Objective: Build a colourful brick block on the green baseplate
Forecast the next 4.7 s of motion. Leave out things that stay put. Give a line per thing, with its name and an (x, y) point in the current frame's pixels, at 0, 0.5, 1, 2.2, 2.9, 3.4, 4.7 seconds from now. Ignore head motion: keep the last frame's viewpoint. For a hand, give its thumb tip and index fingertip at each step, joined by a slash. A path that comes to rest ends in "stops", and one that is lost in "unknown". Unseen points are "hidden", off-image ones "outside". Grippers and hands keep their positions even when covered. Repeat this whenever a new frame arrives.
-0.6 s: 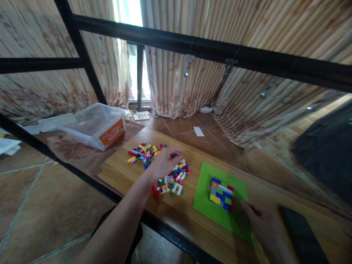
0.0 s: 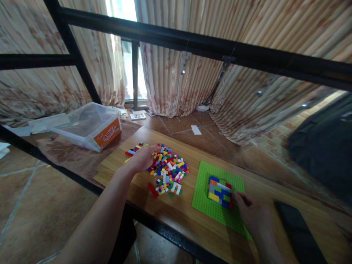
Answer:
left hand: (150, 157)/(163, 150) (151, 157)/(160, 157) (169, 165)/(172, 156) (182, 179)/(188, 169) (172, 173)/(176, 173) (182, 168)/(182, 170) (210, 184)/(209, 181)
right hand: (235, 193)/(233, 196) (235, 193)/(232, 196) (234, 193)/(230, 196) (234, 193)/(230, 197) (233, 193)/(230, 196) (237, 192)/(232, 194) (214, 190)/(210, 183)

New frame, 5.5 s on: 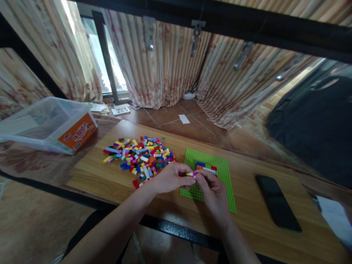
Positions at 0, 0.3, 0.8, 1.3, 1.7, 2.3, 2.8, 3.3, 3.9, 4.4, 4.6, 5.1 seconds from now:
orange brick: hidden hidden hidden hidden hidden (153, 158) hidden hidden (154, 159) (159, 157) (160, 156) (165, 154)
small yellow and pink brick piece: (192, 174) (190, 174) (183, 174) (175, 165) hidden hidden hidden hidden hidden hidden hidden hidden
left hand: (199, 182)/(194, 184) (197, 181)/(193, 183) (191, 182)/(185, 185) (179, 172)/(175, 173) (164, 164)/(163, 161) (152, 159)/(152, 161) (155, 161)/(156, 163) (154, 161)/(155, 162) (155, 161)/(155, 160) (156, 157)/(155, 159) (156, 155)/(156, 155) (169, 158)/(172, 154)
right hand: (197, 176)/(192, 174) (196, 175)/(191, 174) (189, 169)/(182, 174) (183, 163)/(173, 165) (173, 164)/(168, 161) (175, 167)/(169, 162) (174, 168)/(168, 164) (172, 170)/(166, 166) (172, 170)/(165, 166) (172, 170)/(165, 168) (174, 170)/(166, 168) (225, 169)/(222, 166)

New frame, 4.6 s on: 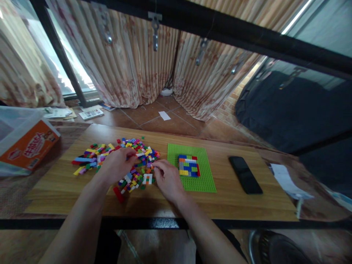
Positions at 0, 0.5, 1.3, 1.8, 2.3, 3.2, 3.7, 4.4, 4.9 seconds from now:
orange brick: (141, 157) (146, 154) (194, 171) (191, 173) (190, 173) hidden hidden (191, 174) (191, 174)
left hand: (137, 157)/(137, 157) (149, 157)/(152, 153) (180, 176)/(184, 163) (178, 177)/(186, 170) (180, 181)/(190, 171) (177, 183)/(188, 172) (177, 183)/(188, 172) (184, 182)/(188, 170) (187, 183)/(188, 171)
right hand: (156, 168)/(148, 167) (203, 158)/(200, 156) (196, 174)/(192, 171) (192, 175)/(192, 172) (192, 176)/(191, 169) (193, 169)/(195, 161) (194, 170)/(194, 160) (207, 160)/(202, 159) (198, 161)/(197, 159)

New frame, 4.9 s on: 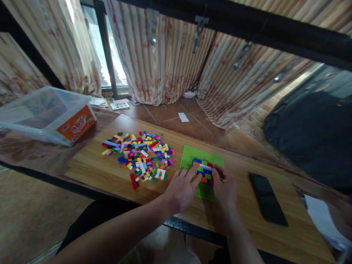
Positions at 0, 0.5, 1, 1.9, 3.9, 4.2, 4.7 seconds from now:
left hand: (198, 188)/(201, 176) (191, 178)/(195, 172) (180, 164)/(185, 159) (140, 150)/(145, 150) (112, 142)/(114, 149) (115, 141)/(118, 146) (123, 147)/(121, 145)
right hand: (214, 169)/(213, 166) (205, 166)/(212, 158) (192, 173)/(200, 160) (191, 174)/(199, 160) (190, 172)/(199, 160) (191, 172)/(199, 160) (199, 169)/(200, 158)

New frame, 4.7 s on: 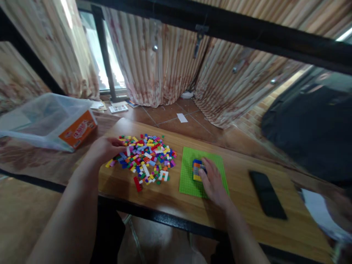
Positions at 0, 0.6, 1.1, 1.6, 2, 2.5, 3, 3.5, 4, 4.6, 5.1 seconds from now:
small lilac brick: hidden hidden (200, 176) (220, 172) (207, 174) (212, 168) hidden hidden hidden hidden hidden
left hand: (126, 151)/(123, 148) (139, 144)/(139, 144) (201, 176)/(201, 170) (203, 176)/(203, 173) (204, 176)/(202, 174) (198, 171)/(196, 173) (194, 171)/(193, 167) (194, 174)/(194, 171) stops
right hand: (201, 169)/(201, 159) (237, 163)/(225, 160) (203, 180)/(201, 172) (219, 176)/(217, 172) (208, 178)/(206, 175) (214, 170)/(212, 167) (210, 175)/(211, 168) (209, 177)/(209, 168) (209, 176)/(208, 168) (209, 176)/(208, 168) (206, 174)/(209, 166)

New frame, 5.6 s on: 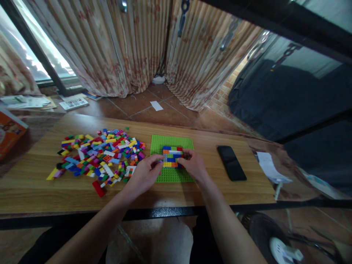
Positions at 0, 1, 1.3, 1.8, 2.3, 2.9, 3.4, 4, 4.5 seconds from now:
small purple brick: (161, 162) (161, 161) (161, 161) (161, 161) (161, 161) (161, 164) (162, 164) (160, 161) (169, 168)
left hand: (164, 164)/(166, 159) (163, 164)/(167, 159) (163, 164)/(166, 160) (163, 164)/(166, 160) (163, 164)/(167, 159) (163, 165)/(166, 159) (164, 166)/(167, 157) (162, 163)/(164, 157) (169, 170)/(171, 161)
right hand: (177, 159)/(180, 151) (183, 154)/(181, 152) (183, 153)/(181, 153) (183, 153)/(181, 156) (182, 152)/(181, 153) (171, 154)/(180, 145) (171, 154)/(180, 144) (189, 148)/(185, 145) (166, 173)/(162, 168)

